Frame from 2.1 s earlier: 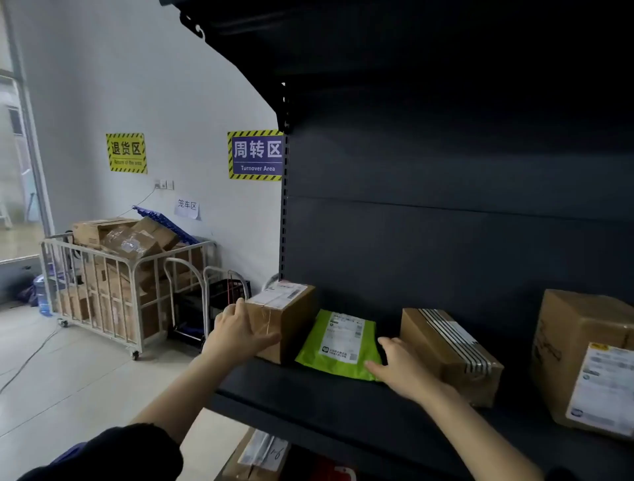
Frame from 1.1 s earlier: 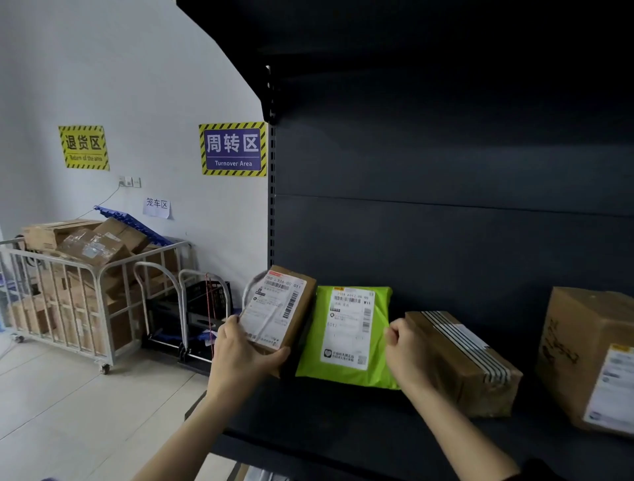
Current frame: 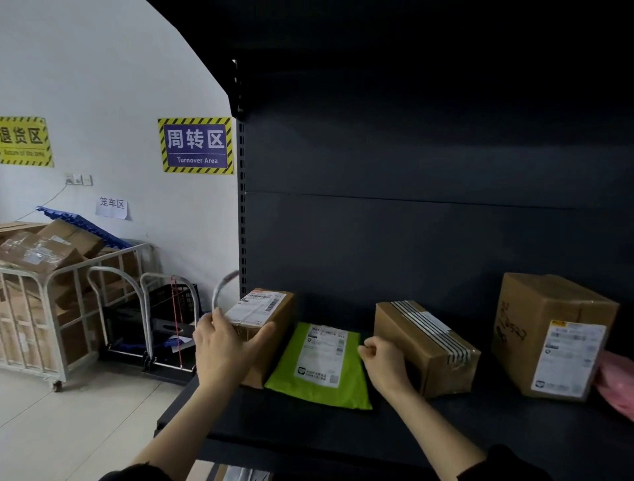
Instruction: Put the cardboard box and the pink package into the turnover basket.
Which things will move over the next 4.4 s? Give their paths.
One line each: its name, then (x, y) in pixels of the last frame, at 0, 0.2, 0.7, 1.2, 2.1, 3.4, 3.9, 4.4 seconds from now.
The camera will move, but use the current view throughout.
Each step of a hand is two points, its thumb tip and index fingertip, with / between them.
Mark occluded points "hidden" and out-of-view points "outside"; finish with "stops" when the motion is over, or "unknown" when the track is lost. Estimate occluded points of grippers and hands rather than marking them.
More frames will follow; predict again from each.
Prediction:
cardboard box with striped tape and blue sticker: (426, 346) (426, 346) (413, 345) (435, 331) (460, 357) (434, 344) (450, 324) (460, 327)
left hand: (270, 321)/(215, 307) (303, 324)/(264, 289) (368, 354)/(351, 319) (424, 357)/(394, 335) (480, 343)/(471, 352) (448, 302)/(435, 299) (492, 348)/(456, 326) (480, 338)/(453, 320)
right hand: (361, 347)/(360, 344) (359, 339)/(367, 323) (419, 339)/(450, 314) (445, 394)/(475, 341) (537, 360)/(522, 362) (503, 387)/(487, 311) (491, 369)/(498, 326) (621, 349)/(619, 334)

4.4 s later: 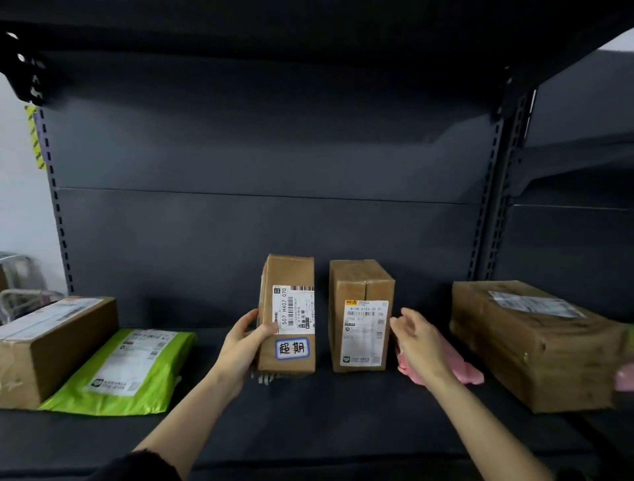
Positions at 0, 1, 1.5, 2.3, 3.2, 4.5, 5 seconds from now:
cardboard box with striped tape and blue sticker: (287, 315) (288, 312) (248, 309) (265, 312) (391, 363) (378, 421) (375, 426)
tall cardboard box with white label: (361, 314) (348, 320) (332, 329) (335, 322) stops
pink mailer bag with red sticker: (451, 362) (451, 362) (451, 362) (415, 338) (465, 343) (431, 409) (450, 413)
left hand: (277, 324)/(267, 310) (278, 308)/(285, 310) (236, 309)/(244, 307) (250, 313)/(259, 314) (381, 368)/(381, 365) (369, 429)/(370, 420) (365, 435)/(367, 428)
right hand: (391, 320)/(400, 307) (365, 293)/(362, 306) (350, 308)/(345, 311) (438, 352)/(430, 356) (495, 340)/(491, 337) (448, 390)/(448, 400) (483, 389)/(481, 390)

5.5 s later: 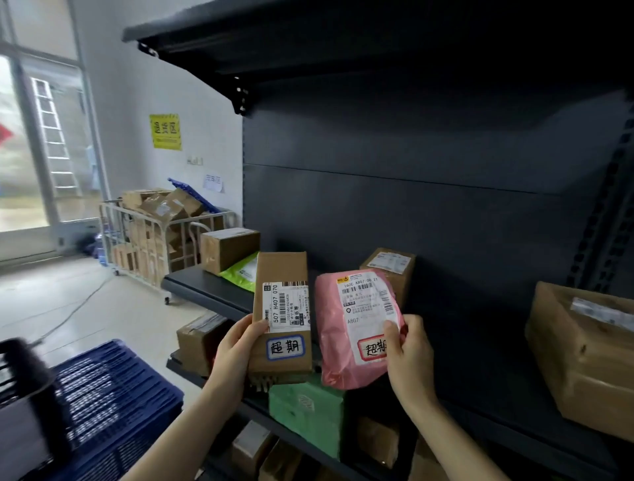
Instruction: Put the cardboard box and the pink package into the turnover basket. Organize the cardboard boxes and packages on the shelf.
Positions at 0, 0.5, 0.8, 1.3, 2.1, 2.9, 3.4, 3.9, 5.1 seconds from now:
cardboard box with striped tape and blue sticker: (280, 316) (85, 313) outside outside outside outside outside outside hidden
pink mailer bag with red sticker: (357, 327) (151, 307) (25, 306) outside outside outside outside outside outside
left hand: (267, 322)/(271, 317) (67, 323)/(77, 318) outside outside outside outside outside outside (57, 342)/(61, 326)
right hand: (387, 319)/(390, 320) (197, 295)/(199, 301) (82, 294)/(86, 301) outside outside outside outside outside (94, 332)/(115, 324)

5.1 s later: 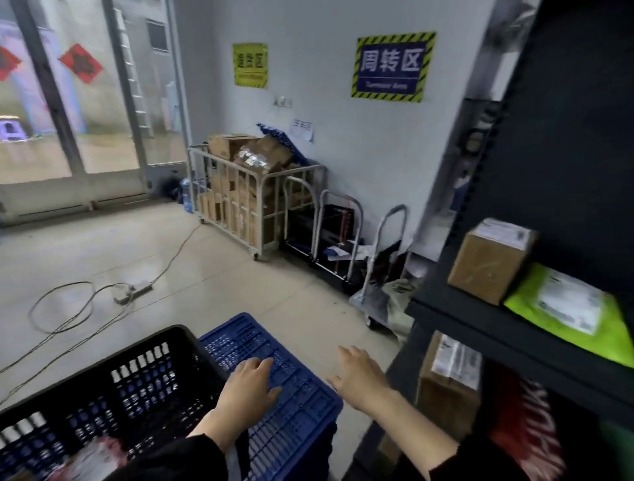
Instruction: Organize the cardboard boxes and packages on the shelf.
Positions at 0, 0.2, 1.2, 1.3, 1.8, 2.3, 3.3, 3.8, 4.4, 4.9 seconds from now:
left hand: (283, 379)/(272, 347) (330, 398)/(323, 357) outside outside unknown
right hand: (326, 370)/(337, 352) (378, 394)/(390, 370) outside unknown

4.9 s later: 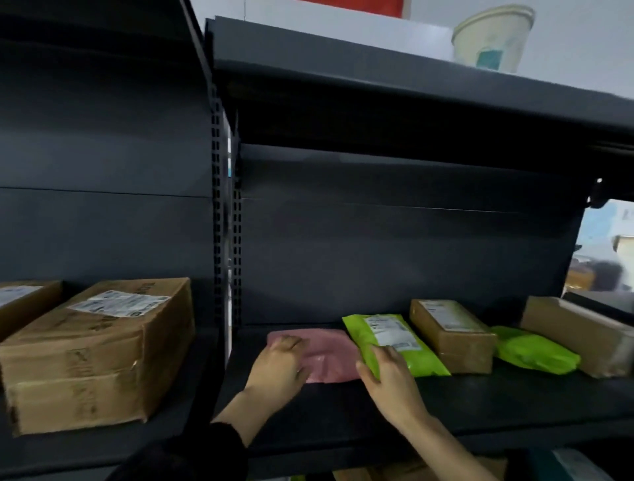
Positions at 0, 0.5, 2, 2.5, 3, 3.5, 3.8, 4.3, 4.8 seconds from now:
pink mailer bag with white label: (319, 354) (309, 326) (289, 352) (282, 353) (287, 369) (266, 370) stops
left hand: (310, 361)/(306, 342) (285, 334)/(285, 350) (263, 328)/(262, 328) (254, 339)/(248, 342) (270, 336)/(245, 317) (380, 340)/(355, 329) (402, 336)/(375, 342) (405, 362)/(383, 356) (408, 354)/(389, 339)
right hand: (357, 360)/(367, 347) (366, 355)/(373, 339) (328, 331)/(348, 304) (319, 350)/(323, 344) (330, 354)/(343, 331) (433, 354)/(434, 335) (439, 353)/(436, 333) (426, 349)/(425, 342) (425, 351)/(424, 332)

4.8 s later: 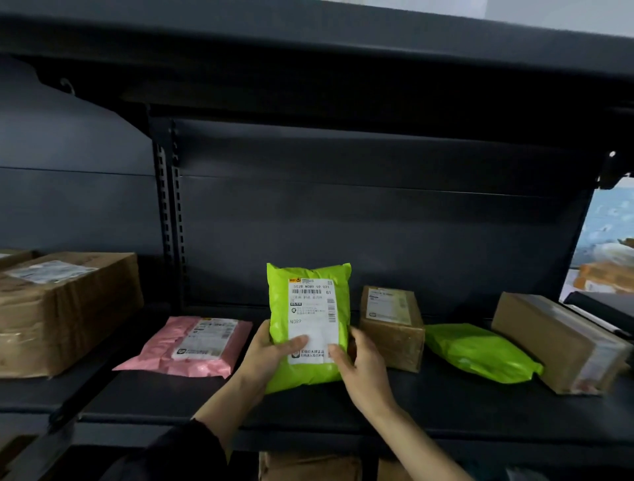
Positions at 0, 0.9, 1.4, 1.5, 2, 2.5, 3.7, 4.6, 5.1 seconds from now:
plump green mailer bag: (309, 324) (319, 324) (311, 319) (309, 327) (291, 344) stops
small cardboard box with yellowish label: (391, 326) (389, 318) (378, 314) (375, 323) (367, 335) (380, 335) stops
crumpled green mailer bag: (481, 352) (481, 352) (481, 352) (481, 352) (481, 352) (467, 347) (468, 342) (473, 343) (461, 326)
left hand: (309, 342)/(298, 325) (319, 332)/(311, 315) (310, 328)/(304, 306) (308, 331)/(303, 315) (295, 334)/(265, 302) (412, 325)/(392, 286) (452, 302)/(463, 307) (501, 312)/(493, 285) (460, 324)/(457, 319)
right hand: (329, 341)/(341, 320) (405, 332)/(411, 321) (396, 336)/(407, 316) (396, 334)/(403, 321) (399, 328)/(399, 329) (495, 356)/(506, 331) (534, 339)/(525, 313) (513, 312)/(507, 295) (515, 331)/(507, 321)

